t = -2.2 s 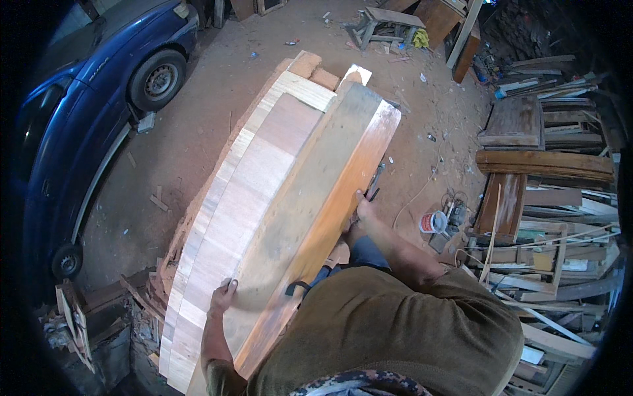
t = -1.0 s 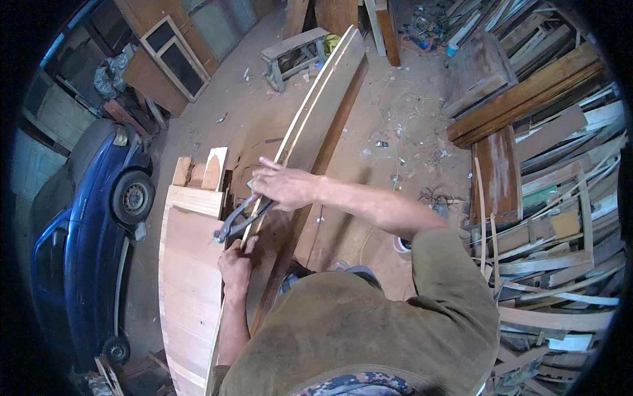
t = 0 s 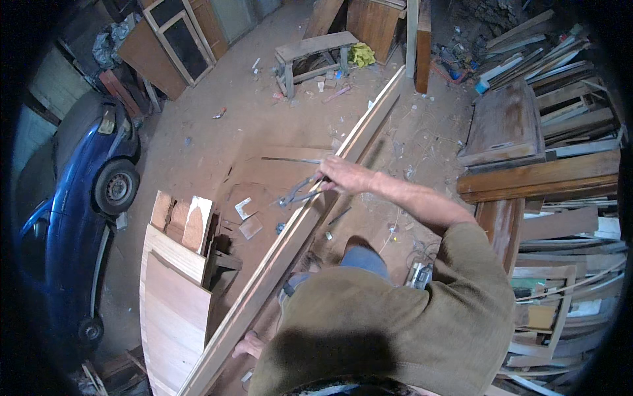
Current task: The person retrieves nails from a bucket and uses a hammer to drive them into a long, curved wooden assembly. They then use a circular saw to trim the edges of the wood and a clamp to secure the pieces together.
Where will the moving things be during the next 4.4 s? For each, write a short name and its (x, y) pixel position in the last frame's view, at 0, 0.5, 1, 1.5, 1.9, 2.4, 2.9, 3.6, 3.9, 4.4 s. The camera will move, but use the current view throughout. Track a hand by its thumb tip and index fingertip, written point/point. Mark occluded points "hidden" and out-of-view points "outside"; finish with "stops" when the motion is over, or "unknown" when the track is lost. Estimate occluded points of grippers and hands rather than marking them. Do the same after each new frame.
long grey and orange-brown wooden boards: (292, 236) (309, 145) (316, 64) outside outside outside outside outside outside (397, 13)
metal pincers with red handles: (302, 192) (349, 97) (382, 57) (397, 10) outside outside outside (409, 3) (405, 15) (402, 38)
left hand: (185, 347)/(185, 339) (202, 245)/(192, 229) (273, 7)/(254, 17) outside outside outside outside (343, 63)/(339, 66) (357, 124)/(352, 128) (414, 227)/(417, 230)
right hand: (322, 192)/(320, 179) (363, 98)/(361, 92) (387, 64)/(387, 58) (391, 14)/(393, 18) (393, 0)/(397, 3) outside (403, 1)/(406, 5) (404, 6)/(406, 10) (404, 19)/(404, 25) (402, 41)/(402, 46)

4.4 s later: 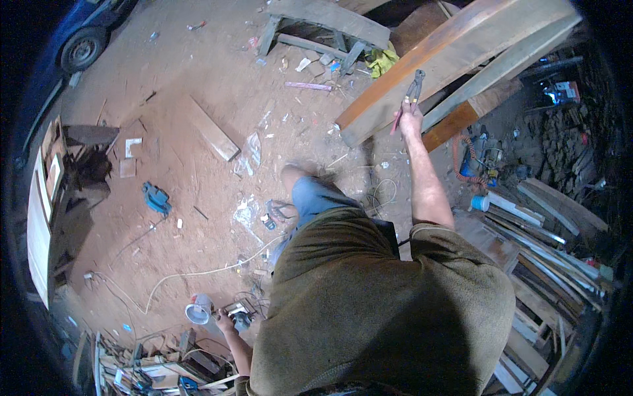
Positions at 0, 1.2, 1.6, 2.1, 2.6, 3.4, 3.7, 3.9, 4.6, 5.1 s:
metal pincers with red handles: (411, 95) (183, 306) (180, 314) (126, 312) (66, 278) (56, 202) (61, 199) (63, 198) (61, 174) (60, 163)
wide pale plywood panel: (38, 241) (38, 241) (38, 241) (38, 241) (38, 241) (40, 259) (42, 259) (41, 259) (39, 246) (40, 250)
thin dark pencil-like tool: (201, 212) (201, 212) (200, 214) (110, 282) hidden hidden hidden hidden hidden hidden
left hand: (217, 304)/(221, 306) (184, 303)/(187, 303) (180, 310)/(182, 309) (120, 310)/(125, 302) (75, 322)/(78, 314) (49, 290)/(53, 287) (51, 283)/(57, 286) (51, 283)/(56, 287) (52, 277)/(57, 275) (46, 273)/(52, 277)
right hand: (405, 99)/(399, 106) (204, 213)/(208, 211) (198, 214)/(201, 210) (111, 291)/(118, 279) (71, 287)/(74, 283) (58, 214)/(62, 204) (62, 212)/(67, 201) (62, 205)/(67, 193) (60, 183)/(66, 169) (60, 174)/(68, 171)

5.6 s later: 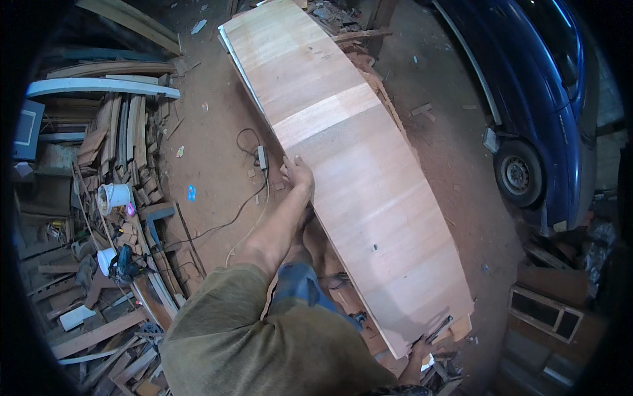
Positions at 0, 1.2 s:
metal pincers with red handles: (435, 331) (411, 146)
left hand: (298, 156)/(284, 157) (305, 182)/(308, 194)
right hand: (424, 334)/(426, 339) (404, 158)/(413, 163)

